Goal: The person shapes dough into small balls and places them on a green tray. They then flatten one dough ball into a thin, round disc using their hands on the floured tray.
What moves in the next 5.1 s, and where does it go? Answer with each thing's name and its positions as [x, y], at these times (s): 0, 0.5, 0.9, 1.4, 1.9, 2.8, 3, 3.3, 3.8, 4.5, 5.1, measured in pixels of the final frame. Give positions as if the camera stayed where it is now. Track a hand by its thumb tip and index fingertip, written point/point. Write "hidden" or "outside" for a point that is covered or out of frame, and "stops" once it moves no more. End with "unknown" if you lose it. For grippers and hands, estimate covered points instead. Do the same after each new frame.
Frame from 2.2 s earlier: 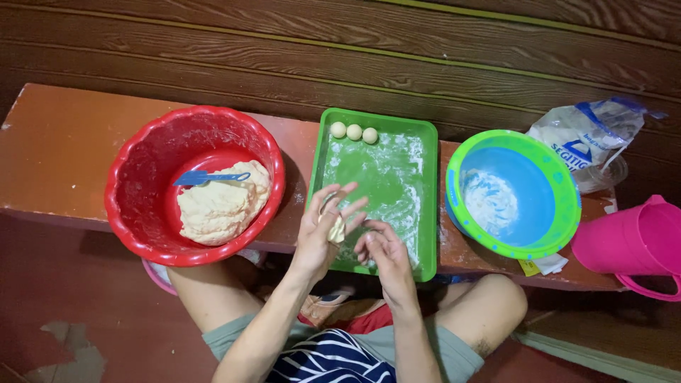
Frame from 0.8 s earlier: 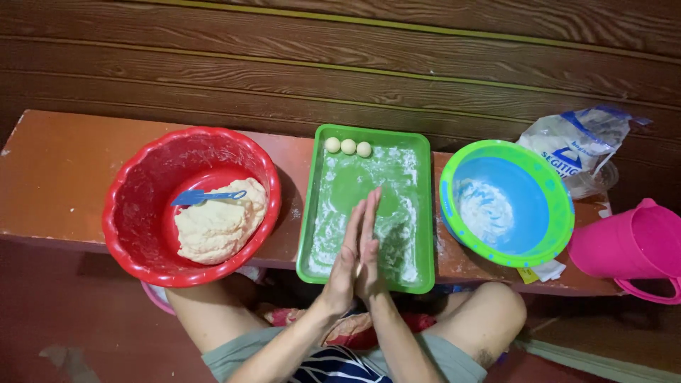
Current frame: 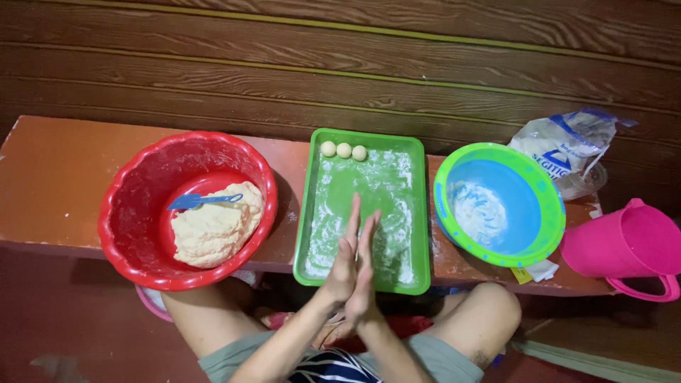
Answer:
small piece of dough: hidden [347, 270] [362, 259] [378, 259] [368, 259] [330, 262] [376, 262] [367, 257] [354, 251] [347, 250] [378, 252]
left hand: [343, 240]/[356, 197] [334, 220]/[350, 181] [346, 265]/[358, 209] [380, 316]/[372, 234] [355, 281]/[369, 220] [315, 227]/[327, 183] [394, 307]/[373, 227] [310, 215]/[336, 174] [345, 227]/[339, 180] [341, 248]/[356, 201] [375, 272]/[381, 225]
right hand: [377, 271]/[380, 217] [357, 296]/[370, 238] [387, 245]/[387, 195] [414, 207]/[412, 166] [388, 228]/[392, 187] [334, 297]/[340, 237] [405, 230]/[398, 191] [333, 316]/[337, 255] [368, 272]/[346, 243] [343, 264]/[359, 225] [400, 237]/[410, 202]

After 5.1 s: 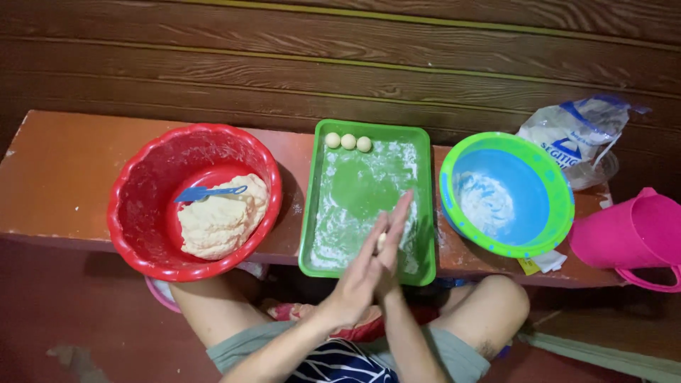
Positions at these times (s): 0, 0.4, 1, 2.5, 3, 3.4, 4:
small piece of dough: [381, 243] [360, 227] [358, 240] [351, 225] [353, 232] [355, 214] [354, 209]
left hand: [378, 263]/[384, 216] [373, 229]/[364, 205] [370, 219]/[379, 212] [355, 207]/[359, 201] [364, 211]/[368, 210] [363, 212]/[371, 205] [360, 202]/[370, 199]
right hand: [403, 228]/[413, 193] [362, 239]/[352, 228] [365, 226]/[346, 232] [349, 245]/[347, 230] [355, 223]/[343, 226] [363, 212]/[350, 223] [356, 214]/[349, 235]

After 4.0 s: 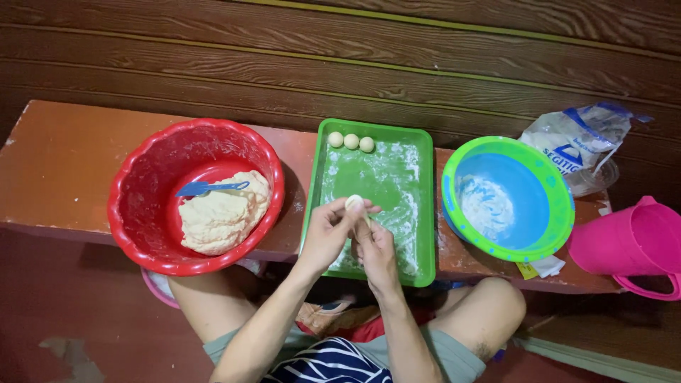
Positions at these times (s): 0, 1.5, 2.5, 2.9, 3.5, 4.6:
small piece of dough: [356, 211] [346, 214] [334, 239] [332, 225] [338, 227] [334, 231]
left hand: [363, 203]/[373, 200] [356, 213]/[363, 190] [314, 186]/[330, 188] [292, 185]/[332, 183] [342, 206]/[355, 225] [332, 206]/[347, 211]
right hand: [358, 215]/[351, 236] [340, 240]/[338, 242] [342, 263]/[358, 251] [348, 268]/[339, 254] [339, 227]/[357, 215] [336, 246]/[338, 220]

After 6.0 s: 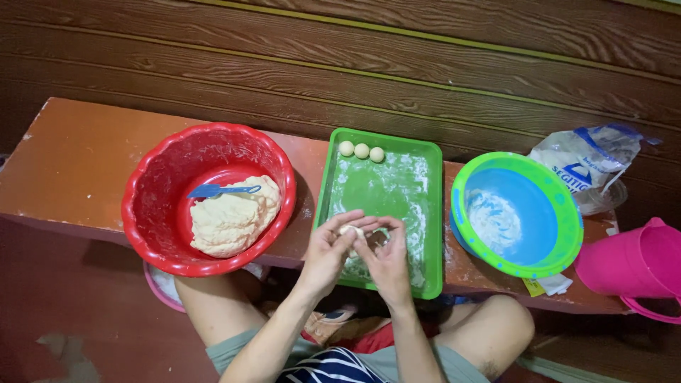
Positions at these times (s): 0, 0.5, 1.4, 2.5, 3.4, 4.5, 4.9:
small piece of dough: [349, 233] [358, 249] [378, 276] hidden hidden hidden hidden
left hand: [359, 229]/[365, 210] [349, 223]/[365, 233] [364, 258]/[382, 209] [338, 235]/[359, 202] [332, 226]/[361, 199] [312, 219]/[327, 228] [309, 224]/[326, 229]
right hand: [354, 243]/[379, 219] [378, 252]/[377, 221] [381, 234]/[396, 191] [362, 280]/[371, 219] [349, 314]/[356, 244] [348, 277]/[340, 267] [354, 247]/[362, 229]

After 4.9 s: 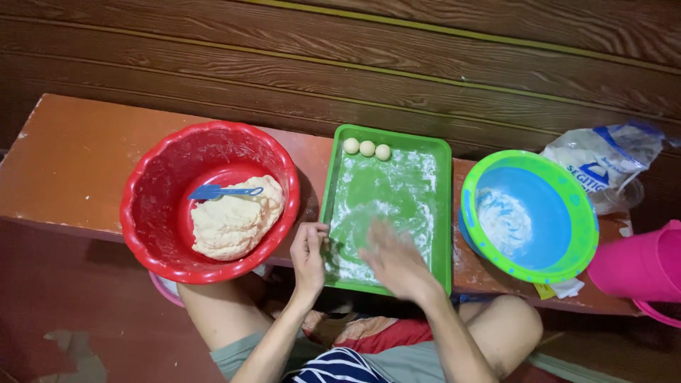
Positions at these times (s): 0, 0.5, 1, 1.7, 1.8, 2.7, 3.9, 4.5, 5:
small piece of dough: hidden [322, 241] [329, 240] hidden hidden [354, 240] hidden hidden hidden
left hand: [309, 227]/[327, 231] [328, 228]/[333, 232] [337, 237]/[340, 231] [353, 243]/[356, 239] [353, 243]/[355, 237] [358, 216]/[358, 198] [354, 235]/[392, 206] [322, 219]/[357, 185] [323, 233]/[372, 210]
right hand: [356, 252]/[364, 231] [352, 230]/[364, 209] [351, 203]/[359, 183] [357, 227]/[366, 202] [370, 237]/[381, 214] [402, 210]/[397, 207] [383, 277]/[395, 214] [357, 307]/[357, 240] [360, 260]/[380, 220]

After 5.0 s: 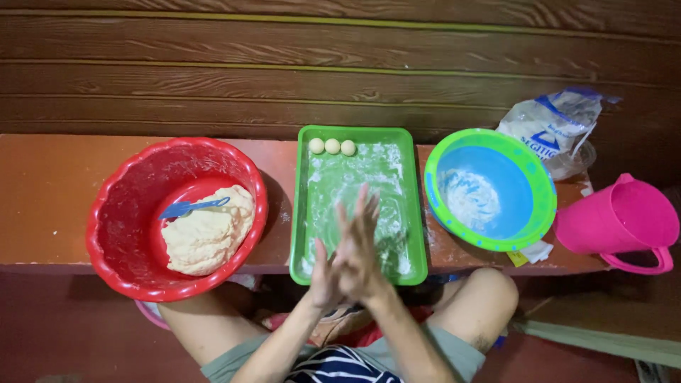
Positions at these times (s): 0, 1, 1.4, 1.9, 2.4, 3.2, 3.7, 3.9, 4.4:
small piece of dough: hidden hidden hidden hidden [339, 264] [331, 259] [323, 264] [339, 265] [328, 262]
left hand: [292, 231]/[337, 202] [281, 222]/[320, 184] [291, 219]/[329, 190] [320, 256]/[358, 233] [285, 237]/[337, 208] [263, 233]/[331, 201] [282, 225]/[324, 190] [289, 237]/[353, 217] [326, 243]/[336, 240]
right hand: [326, 250]/[338, 208] [308, 300]/[314, 226] [308, 314]/[308, 238] [324, 266]/[336, 218] [326, 264]/[335, 207] [324, 265]/[343, 201] [298, 327]/[310, 251] [333, 269]/[341, 198] [331, 202]/[332, 179]

